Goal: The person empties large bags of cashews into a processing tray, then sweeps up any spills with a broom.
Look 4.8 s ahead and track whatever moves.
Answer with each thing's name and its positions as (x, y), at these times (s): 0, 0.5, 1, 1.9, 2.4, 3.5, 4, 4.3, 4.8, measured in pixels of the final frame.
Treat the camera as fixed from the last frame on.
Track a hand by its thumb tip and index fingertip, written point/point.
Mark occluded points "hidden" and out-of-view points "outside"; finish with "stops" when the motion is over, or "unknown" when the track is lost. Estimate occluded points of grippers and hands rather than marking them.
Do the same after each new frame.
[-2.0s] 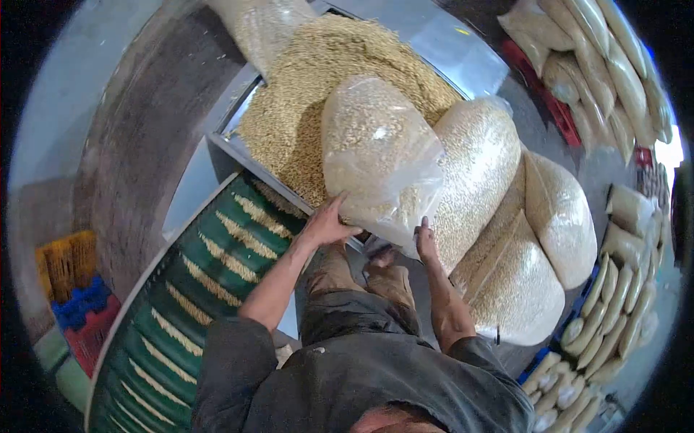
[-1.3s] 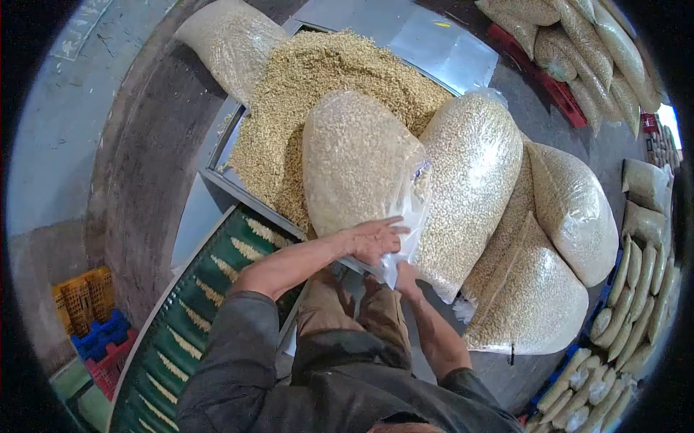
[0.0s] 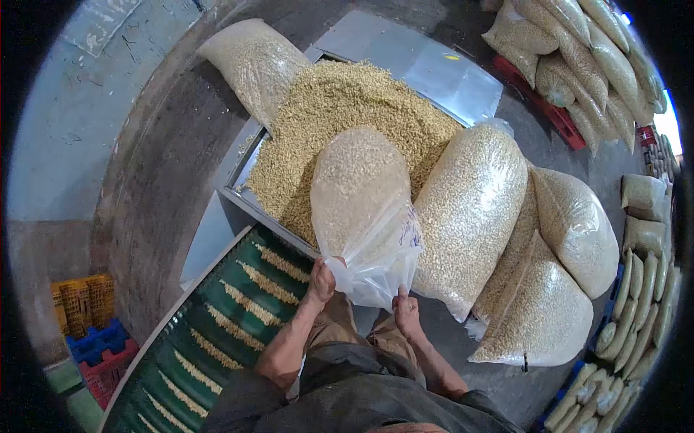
clear plastic cashew bag with blue writing: (365, 213) (349, 211) (345, 200) (352, 229) (357, 269) (404, 252) (392, 295) (398, 291) (397, 264)
left hand: (329, 260)/(341, 271) (336, 252)/(345, 245) (331, 225)/(334, 240) (379, 235)/(402, 234) (409, 368)/(421, 355) (508, 380)/(515, 356) (511, 431)/(510, 418) outside/(528, 429) (472, 361)/(484, 309)
right hand: (404, 288)/(398, 312) (456, 289)/(431, 315) (431, 265)/(412, 295) (450, 348)/(451, 333) (453, 343)/(447, 332) (555, 349)/(550, 340) (427, 257)/(424, 245) (464, 260)/(459, 248) (485, 337)/(484, 323)

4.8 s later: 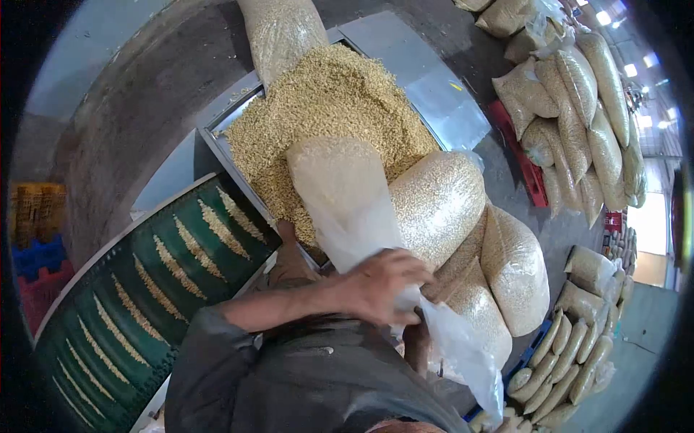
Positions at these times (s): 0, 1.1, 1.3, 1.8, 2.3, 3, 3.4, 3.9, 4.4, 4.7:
clear plastic cashew bag with blue writing: (363, 233) (397, 224) (427, 238) (311, 173) (373, 205) (404, 257) (360, 235) (346, 232) (350, 236) (348, 240)
left hand: (415, 320)/(430, 279) (412, 254)/(406, 239) (424, 252)/(422, 222) (315, 165)/(303, 156) (389, 231)/(372, 208) (399, 313)/(408, 302) (355, 212)/(345, 202) (341, 183)/(334, 165) (342, 186)/(334, 184) (352, 182)/(344, 179)
right hand: (418, 319)/(419, 308) (472, 268)/(468, 270) (463, 260)/(471, 249) (476, 282)/(489, 275) (426, 334)/(428, 334) (414, 318)/(418, 309) (379, 346)/(384, 346) (348, 342)/(356, 345) (347, 335)/(356, 339) (342, 343)/(353, 343)

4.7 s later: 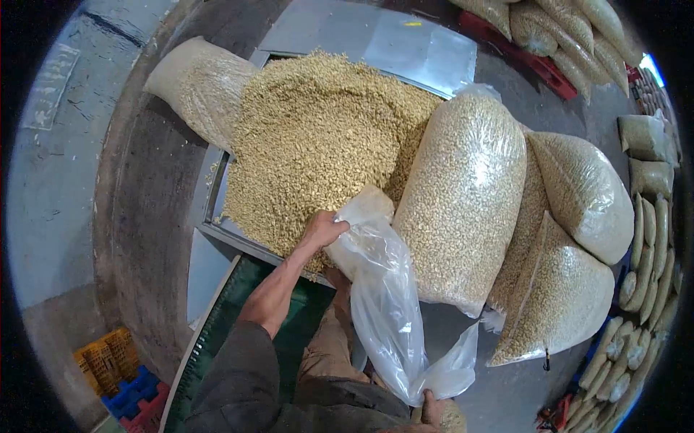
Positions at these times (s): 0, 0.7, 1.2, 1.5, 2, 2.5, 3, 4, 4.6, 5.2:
clear plastic cashew bag with blue writing: (382, 292) (345, 280) (263, 227) (262, 385) (354, 320) (562, 321) (483, 329) outside outside outside
left hand: (346, 226)/(338, 225) (261, 156)/(255, 148) (281, 331)/(266, 296) (297, 318)/(279, 275) outside/(163, 342) unknown
right hand: (424, 396)/(438, 386) (423, 365)/(433, 351) (296, 413)/(287, 374) outside (549, 326)/(554, 325) (550, 327)/(555, 324) (553, 329)/(558, 325) (551, 331)/(557, 327) (547, 330)/(552, 321) (566, 377)/(562, 373)

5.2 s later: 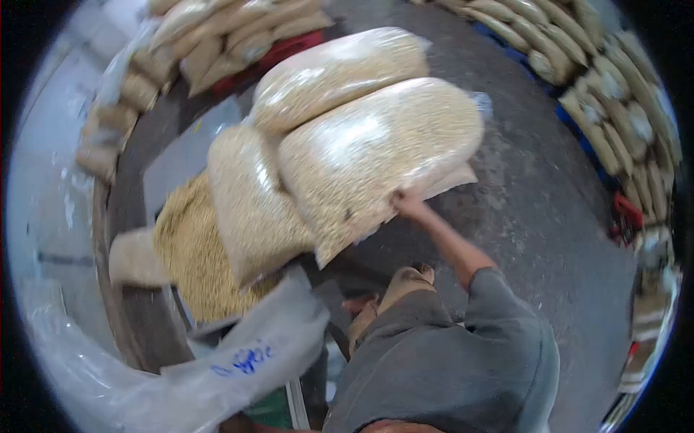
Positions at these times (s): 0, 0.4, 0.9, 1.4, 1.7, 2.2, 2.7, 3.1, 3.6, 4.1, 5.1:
clear plastic cashew bag with blue writing: (206, 379) (412, 138) (567, 182) (573, 128) (566, 100) (546, 59) (507, 46) (474, 27) (438, 10) outside (315, 6)
left hand: (189, 385)/(174, 380) (442, 147)/(422, 129) (594, 156)/(588, 146) (592, 111)/(588, 108) (582, 98)/(577, 97) (549, 60)/(540, 59) (517, 51)/(510, 56) (484, 30)/(477, 35) (446, 10)/(440, 16) outside/(407, 2) (320, 1)/(319, 9)
right hand: (387, 198)/(389, 201) (490, 260)/(489, 261) (562, 279)/(555, 284) (575, 232)/(568, 239) (559, 236)/(553, 244) (576, 173)/(574, 177) (552, 86)/(554, 90) (522, 67)/(524, 71) (493, 48)/(495, 52) outside (336, 2)/(340, 4)

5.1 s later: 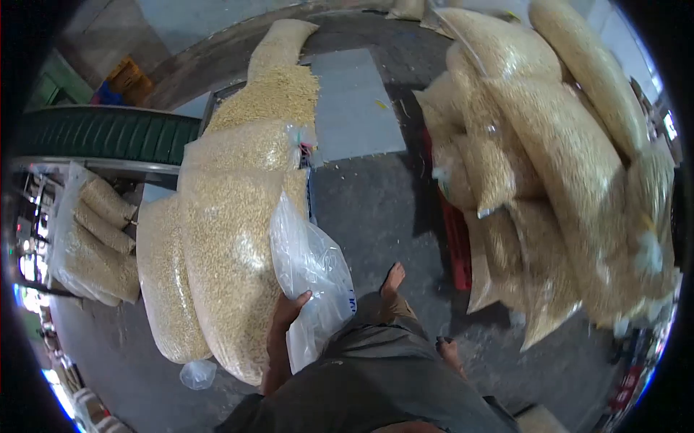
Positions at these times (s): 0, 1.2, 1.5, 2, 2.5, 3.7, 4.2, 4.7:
clear plastic cashew bag with blue writing: (312, 281) outside outside outside outside outside (537, 10) (537, 17)
straw broom with yellow-tipped handle: hidden hidden (509, 11) (509, 11) (509, 11) (510, 10) (515, 9) (473, 11)
left hand: (309, 294)/(302, 285) (317, 19)/(310, 25) (325, 2)/(320, 4) outside outside outside (517, 10)/(527, 11) (516, 18)/(526, 17)
right hand: (438, 334)/(437, 339) (404, 88)/(406, 93) (402, 42)/(404, 48) (407, 6)/(408, 12) (435, 18)/(438, 26) (513, 14)/(512, 15) (508, 10)/(507, 14) (445, 2)/(441, 4)

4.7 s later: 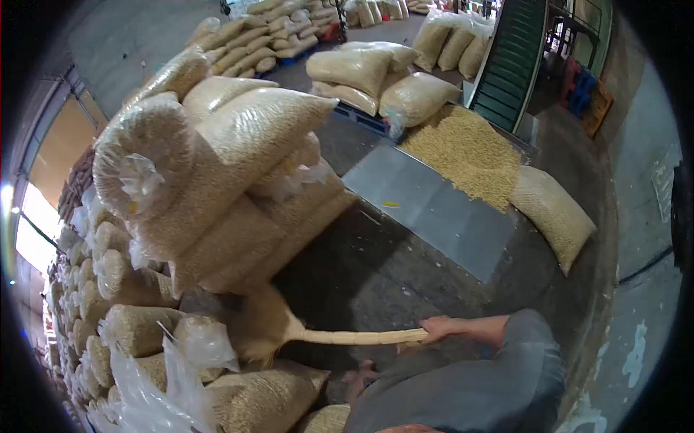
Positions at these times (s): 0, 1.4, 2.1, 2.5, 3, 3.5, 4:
straw broom with yellow-tipped handle: (331, 336) (374, 197) (378, 174) (387, 202) (386, 219) (391, 178) (378, 166)
right hand: (421, 342)/(425, 332) (370, 232)/(370, 237) (389, 203)/(386, 205) (412, 241)/(419, 247) (401, 257)/(404, 266) (389, 214)/(397, 219) (388, 196)/(396, 199)

